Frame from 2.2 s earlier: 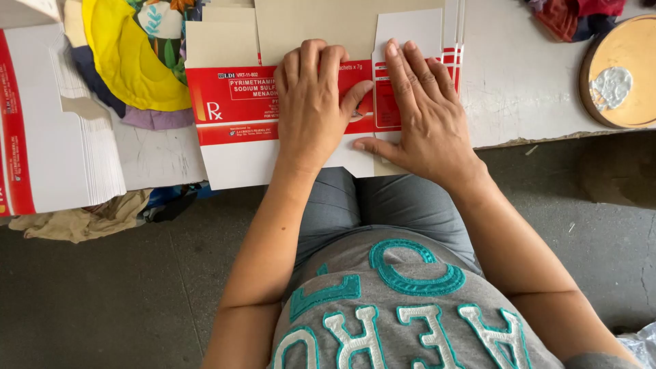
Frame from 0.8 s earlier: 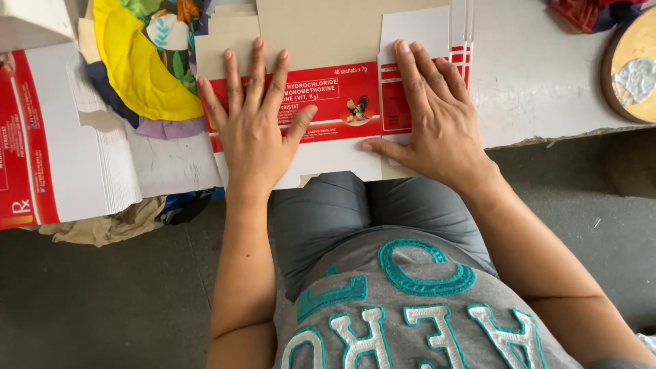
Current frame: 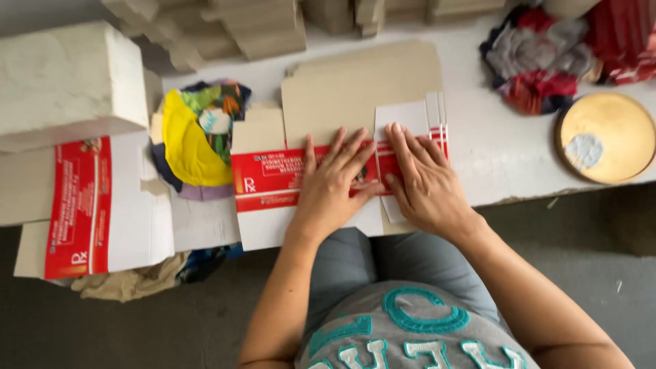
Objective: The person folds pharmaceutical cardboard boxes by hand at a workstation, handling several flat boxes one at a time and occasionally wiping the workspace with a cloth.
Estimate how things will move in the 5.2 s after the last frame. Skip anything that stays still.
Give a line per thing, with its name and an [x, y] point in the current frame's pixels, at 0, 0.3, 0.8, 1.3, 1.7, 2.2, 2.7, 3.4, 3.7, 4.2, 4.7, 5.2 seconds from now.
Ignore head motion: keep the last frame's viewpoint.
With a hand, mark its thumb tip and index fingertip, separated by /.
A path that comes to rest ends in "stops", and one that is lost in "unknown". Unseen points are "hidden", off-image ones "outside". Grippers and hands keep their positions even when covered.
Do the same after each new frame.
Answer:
red and white medicine carton: [340, 153] [340, 159] [317, 212] hidden hidden hidden hidden hidden hidden hidden hidden hidden
red and white medicine carton: hidden hidden [340, 86] [361, 143] [370, 151] [351, 146] [359, 150] stops
left hand: [375, 188]/[370, 140] [388, 195]/[375, 140] [378, 185]/[365, 134] [236, 153]/[231, 126] [289, 152]/[275, 125] [338, 146]/[336, 117] [371, 143]/[361, 129] stops
right hand: [386, 177]/[398, 125] [388, 97]/[404, 32] [399, 149]/[374, 134] [385, 178]/[401, 123] [378, 201]/[394, 129] [367, 203]/[387, 128] [385, 170]/[384, 132] [387, 222]/[389, 184] [386, 223]/[388, 185] [468, 176]/[488, 140] [494, 170]/[529, 131] [490, 169]/[525, 133]

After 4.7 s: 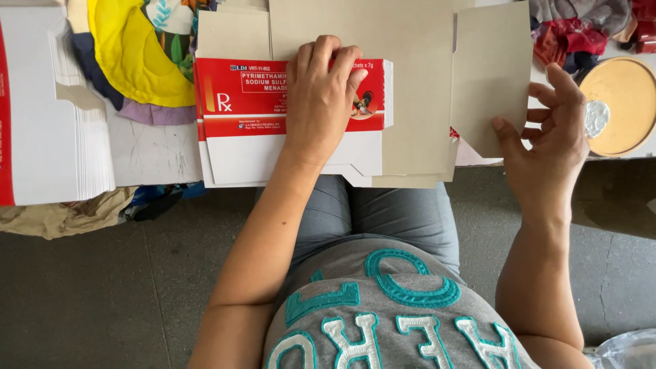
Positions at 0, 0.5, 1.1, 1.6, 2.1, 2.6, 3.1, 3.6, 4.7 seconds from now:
red and white medicine carton: [359, 86] [354, 87] [325, 76] [332, 90] [348, 78] [358, 85] [355, 83] [347, 84] [351, 88]
yellow and floral patchwork cloth: [138, 49] [138, 49] [138, 49] [138, 49] [138, 49] [180, 20] [344, 136] [153, 48] [155, 37]
left hand: [364, 72]/[355, 55] [364, 73]/[355, 55] [358, 75]/[352, 52] [374, 91]/[357, 61] [315, 60]/[308, 22] [209, 35]/outside [375, 132]/[377, 93] [204, 73]/outside [160, 60]/[120, 3]
right hand: [496, 121]/[550, 78] [492, 120]/[546, 79] [396, 100]/[421, 40] [364, 130]/[412, 48] [359, 155]/[416, 43] [398, 112]/[416, 52] [406, 108]/[419, 51] [358, 145]/[420, 44] unknown

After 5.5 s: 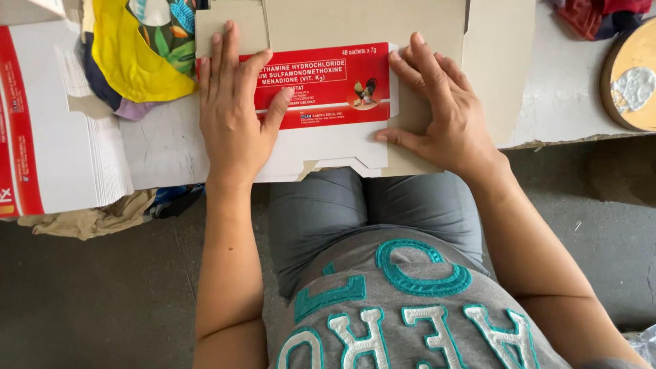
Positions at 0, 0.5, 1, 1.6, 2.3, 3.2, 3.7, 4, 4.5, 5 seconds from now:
red and white medicine carton: [359, 82] [363, 81] [331, 76] [333, 80] [344, 74] [331, 78] [327, 79] [330, 76] [330, 78] [338, 75]
left hand: [292, 88]/[267, 55] [310, 110]/[277, 47] [356, 62]/[345, 38] [356, 61]/[344, 41] [364, 60]/[353, 48] [358, 64]/[346, 51] stops
right hand: [376, 144]/[417, 40] [380, 153]/[421, 46] [396, 139]/[453, 45] [566, 117]/[608, 94] [380, 115]/[389, 58] [369, 169]/[373, 122] [363, 179]/[370, 128] [370, 165]/[375, 118] [375, 163]/[382, 115] [498, 92]/[563, 11]

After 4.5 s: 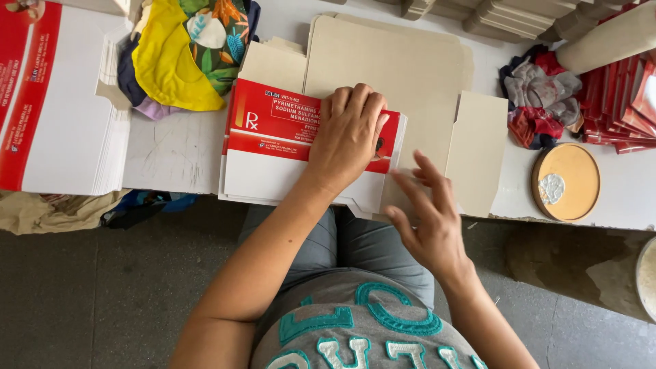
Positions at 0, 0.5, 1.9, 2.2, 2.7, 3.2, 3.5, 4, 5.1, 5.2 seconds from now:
red and white medicine carton: [363, 123] [371, 123] [351, 126] [351, 126] [350, 127] [360, 122] [366, 118] [357, 127] hidden hidden
left hand: [385, 117]/[381, 106] [384, 117]/[381, 108] [392, 113]/[383, 107] [392, 112]/[382, 105] [393, 111]/[380, 105] [403, 190]/[400, 136] [395, 179]/[384, 162] [402, 169]/[405, 112] [236, 71]/[234, 41] [274, 98]/[269, 66]
right hand: [389, 202]/[405, 163] [495, 162]/[549, 116] [368, 179]/[429, 105] [372, 178]/[429, 106] [372, 180]/[428, 106] [420, 151]/[438, 106] [424, 147]/[442, 104] outside [373, 175]/[422, 111] [372, 181]/[423, 110]

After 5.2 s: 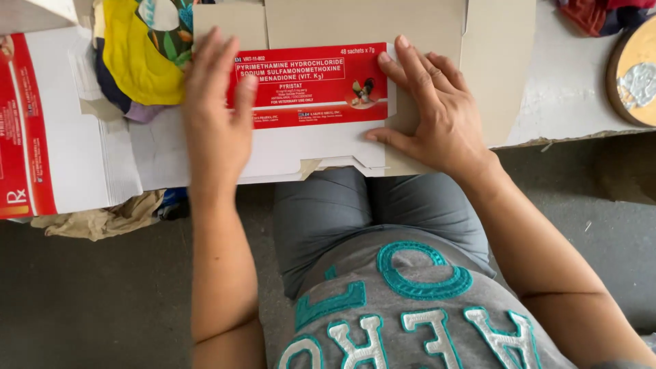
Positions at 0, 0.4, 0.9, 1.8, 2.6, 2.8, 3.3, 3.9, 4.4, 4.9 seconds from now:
left hand: [232, 75]/[218, 39] [274, 88]/[241, 44] [280, 90]/[245, 38] [375, 60]/[365, 49] [376, 61]/[367, 48] [373, 62]/[366, 46] [374, 62]/[362, 49] [373, 62]/[362, 53] [372, 62]/[362, 52] [367, 63]/[361, 51]
right hand: [367, 141]/[403, 42] [371, 150]/[395, 53] [368, 153]/[391, 55] [601, 118]/[647, 91] [412, 94]/[392, 55] [404, 92]/[386, 57] [409, 149]/[381, 122] [411, 155]/[384, 130] [413, 153]/[386, 129] [406, 96]/[381, 61]

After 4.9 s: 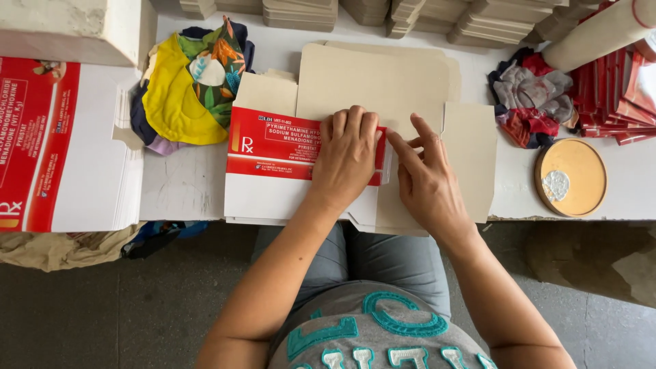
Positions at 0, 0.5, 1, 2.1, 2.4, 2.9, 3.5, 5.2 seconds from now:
red and white medicine carton: [359, 141] [356, 139] [345, 138] [358, 141] [358, 139] [353, 148] [360, 144] [348, 142]
yellow and floral patchwork cloth: [191, 88] [191, 88] [191, 88] [191, 88] [187, 92] [347, 171] [349, 211] [200, 94]
left hand: [378, 131]/[374, 122] [367, 138]/[372, 122] [372, 140]/[376, 125] [278, 99]/[285, 64] [209, 86]/[197, 68] [383, 181]/[386, 127] [384, 221]/[384, 170] [397, 180]/[394, 128]
right hand: [407, 161]/[392, 133] [481, 178]/[515, 137] [396, 166]/[410, 123] [404, 167]/[424, 121] [409, 165]/[425, 122] [407, 172]/[428, 125] [407, 170]/[438, 122] unknown

